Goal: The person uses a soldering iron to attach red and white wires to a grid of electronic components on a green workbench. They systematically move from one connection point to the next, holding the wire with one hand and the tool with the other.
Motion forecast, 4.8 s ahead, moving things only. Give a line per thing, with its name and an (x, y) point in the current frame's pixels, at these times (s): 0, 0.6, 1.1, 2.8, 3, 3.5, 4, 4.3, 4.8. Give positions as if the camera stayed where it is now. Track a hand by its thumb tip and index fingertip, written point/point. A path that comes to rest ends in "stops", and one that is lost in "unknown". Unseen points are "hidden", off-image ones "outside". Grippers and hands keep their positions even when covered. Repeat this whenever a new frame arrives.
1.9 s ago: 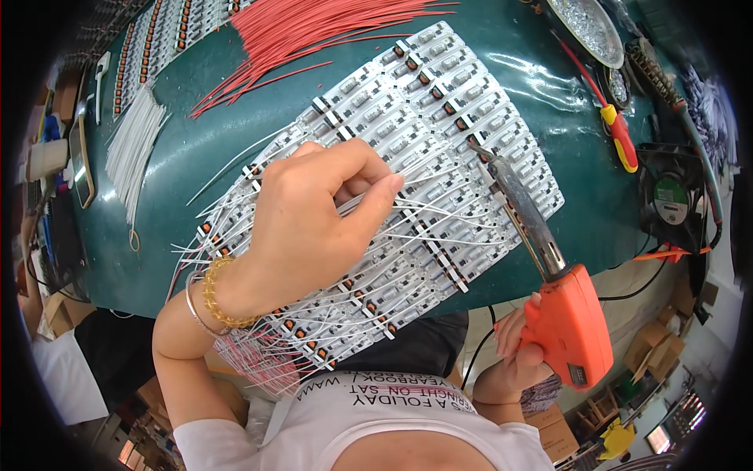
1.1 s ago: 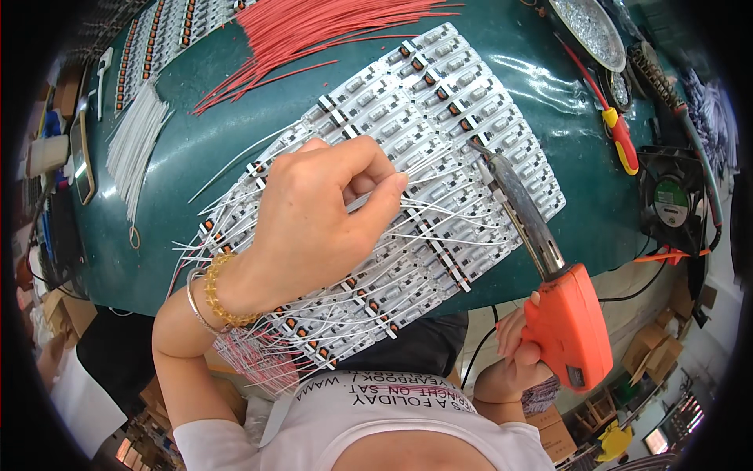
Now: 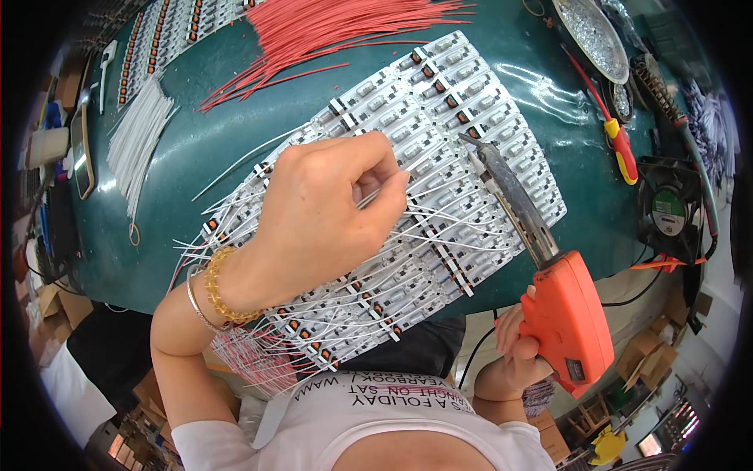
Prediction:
orange soldering gun: (561, 281) (559, 280) (563, 278) (588, 266) (583, 274) (578, 257) (563, 245) (575, 257) (577, 230)
small bunch of white wires: hidden hidden hidden hidden (156, 115) (364, 118) (402, 122) (401, 122) (375, 108)
left hand: (395, 179)/(381, 185) (398, 178)/(381, 182) (398, 178)/(381, 182) (166, 111)/(160, 106) (154, 116)/(149, 118) (366, 123)/(352, 123) (405, 125)/(389, 130) (406, 123)/(388, 129) (398, 109)/(378, 115)
right hand: (519, 344)/(533, 284) (529, 341)/(531, 289) (528, 344)/(535, 282) (553, 333)/(559, 268) (541, 344)/(556, 272) (547, 343)/(557, 263) (543, 323)/(536, 266) (544, 339)/(544, 266) (566, 303)/(549, 253)

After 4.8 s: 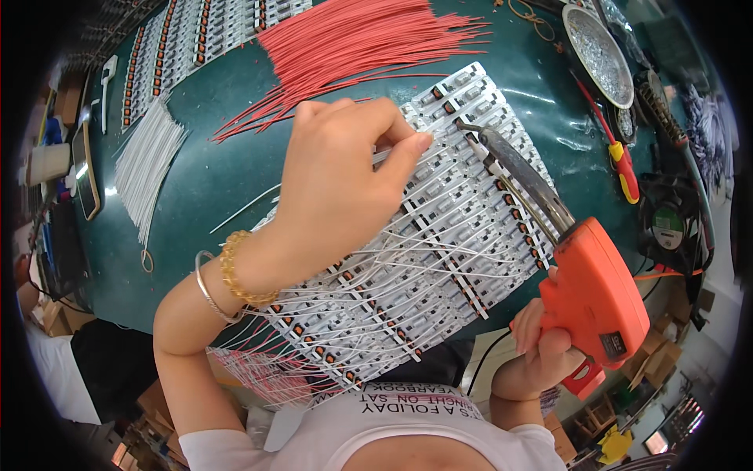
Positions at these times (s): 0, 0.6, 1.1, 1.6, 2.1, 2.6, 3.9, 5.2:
orange soldering gun: (582, 252) (570, 252) (585, 238) (564, 215) (569, 216) (601, 239) (562, 196) (600, 239)
small bunch of white wires: (400, 145) (413, 142) (410, 128) (399, 132) (402, 129) (405, 128) (385, 114) (363, 99)
left hand: (422, 147)/(403, 152) (424, 143)/(406, 152) (421, 133)/(401, 138) (413, 128)/(393, 131) (413, 128)/(393, 131) (414, 127)/(393, 130) (404, 109)/(383, 120) (391, 89)/(372, 101)
right hand: (571, 322)/(555, 272) (550, 328)/(550, 279) (560, 321)/(566, 258) (546, 301)/(548, 256) (538, 300)/(557, 258) (565, 318)/(582, 262) (548, 276)/(544, 241) (572, 327)/(571, 251)

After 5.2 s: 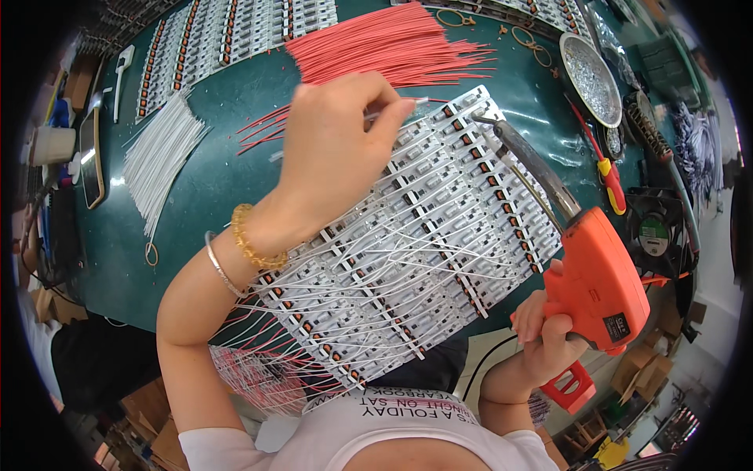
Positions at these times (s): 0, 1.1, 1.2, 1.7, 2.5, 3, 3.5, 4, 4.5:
orange soldering gun: (589, 243) (601, 289) (601, 290) (597, 263) (574, 230) (584, 244) (559, 235) (560, 239) (576, 256)
small bunch of red wires: hidden hidden (422, 50) (390, 123) (396, 137) (404, 150) (406, 156) (407, 156) (414, 150)
left hand: (409, 105)/(391, 114) (419, 54)/(407, 47) (420, 46)/(406, 42) (406, 130)/(387, 137) (413, 136)/(393, 140) (422, 153)/(405, 155) (422, 157)/(402, 164) (421, 158)/(401, 163) (428, 157)/(412, 162)
right hand: (567, 319)/(564, 256) (573, 346)/(573, 290) (573, 346)/(572, 290) (575, 338)/(566, 270) (541, 306)/(552, 261) (563, 321)/(557, 261) (539, 307)/(539, 272) (517, 312)/(539, 278) (550, 327)/(550, 273)

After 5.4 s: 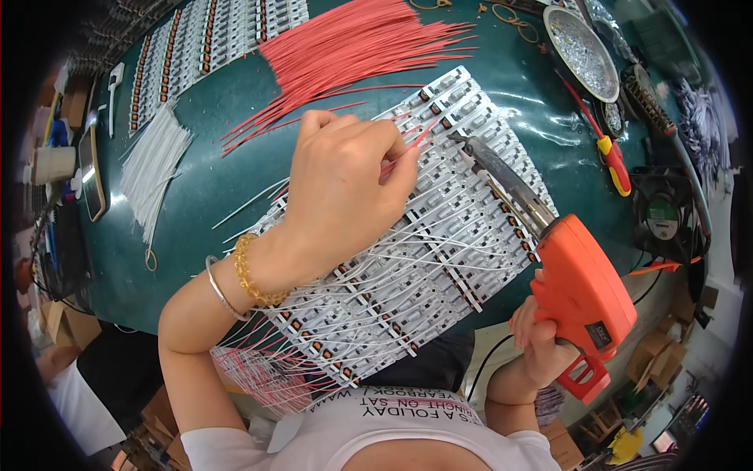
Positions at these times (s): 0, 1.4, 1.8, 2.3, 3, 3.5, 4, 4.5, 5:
orange soldering gun: (568, 247) (571, 266) (573, 274) (563, 277) (580, 295) (555, 297) (572, 305) (562, 308) (565, 309)
small bunch of red wires: (398, 160) (406, 168) (411, 178) (417, 181) (423, 199) (428, 196) (433, 193) (442, 209) (442, 210)
left hand: (413, 155)/(393, 166) (421, 166)/(407, 173) (429, 175)/(415, 179) (426, 176)/(415, 182) (434, 197)/(427, 193) (435, 191)/(423, 206) (434, 191)/(423, 197) (443, 210)/(432, 214) (443, 208)/(432, 214)
right hand: (538, 326)/(551, 269) (542, 341)/(549, 279) (545, 347)/(548, 287) (525, 342)/(542, 298) (554, 360)/(547, 297) (511, 361)/(524, 320) (545, 365)/(542, 307) (522, 373)/(538, 317) (527, 371)/(544, 313)

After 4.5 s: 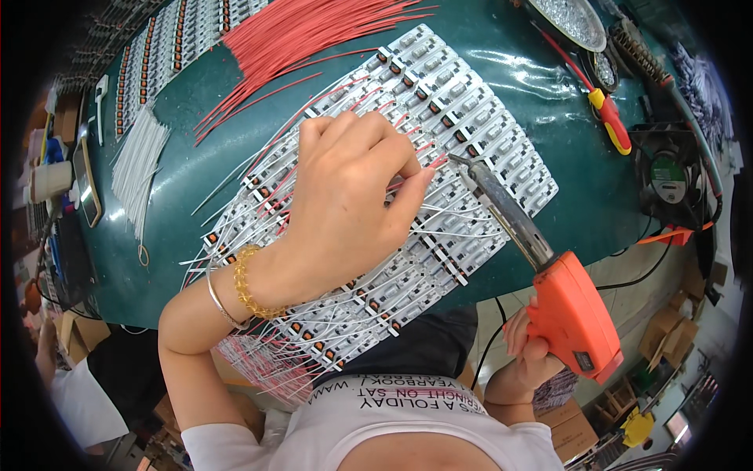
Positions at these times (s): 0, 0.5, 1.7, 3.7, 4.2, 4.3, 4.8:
orange soldering gun: (564, 281) (566, 282) (569, 297) (581, 236) (600, 277) (600, 280) (586, 309)
small bunch of red wires: (414, 174) (414, 175) (424, 188) hidden hidden hidden hidden
small bunch of red wires: hidden hidden hidden hidden hidden (336, 7) (408, 212)
left hand: (416, 175)/(402, 180) (416, 174)/(402, 180) (422, 191)/(413, 192) (377, 110)/(364, 115) (346, 12)/(333, 9) (340, 2)/(326, 3) (421, 213)/(411, 213)
right hand: (521, 354)/(538, 292) (526, 352)/(545, 287) (531, 360)/(549, 295) (548, 320)/(549, 245) (566, 341)/(565, 274) (568, 341)/(566, 275) (554, 370)/(554, 297)

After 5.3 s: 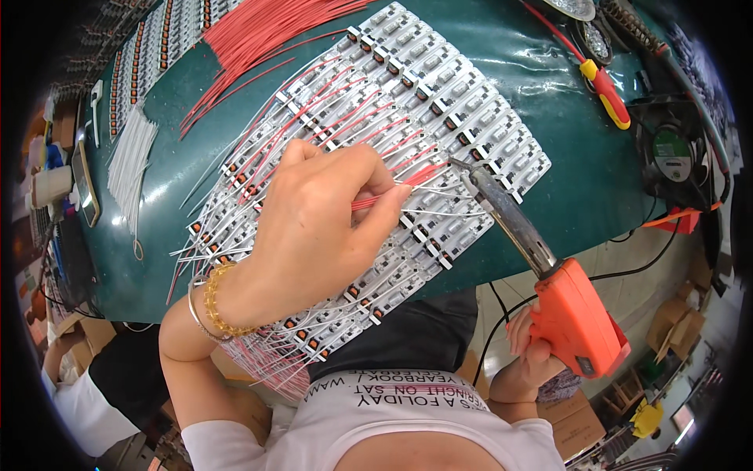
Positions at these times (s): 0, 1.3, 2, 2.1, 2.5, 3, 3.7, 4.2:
orange soldering gun: (567, 288) (569, 304) (576, 305) (580, 309) (575, 313) stops
small bunch of red wires: (381, 197) (421, 196) (423, 196) (438, 198) (451, 206) stops
left hand: (393, 198)/(378, 199) (414, 188)/(411, 194) (410, 187)/(411, 189) (419, 194)/(420, 194) (430, 206)/(430, 205) (431, 204)/(430, 205) (431, 200)/(427, 200) (435, 197)/(435, 194)
right hand: (528, 359)/(528, 309) (539, 367)/(527, 327) (538, 371)/(543, 309) (542, 372)/(554, 300) (547, 374)/(537, 339) (548, 373)/(532, 348) (538, 373)/(532, 336) (549, 373)/(553, 301)

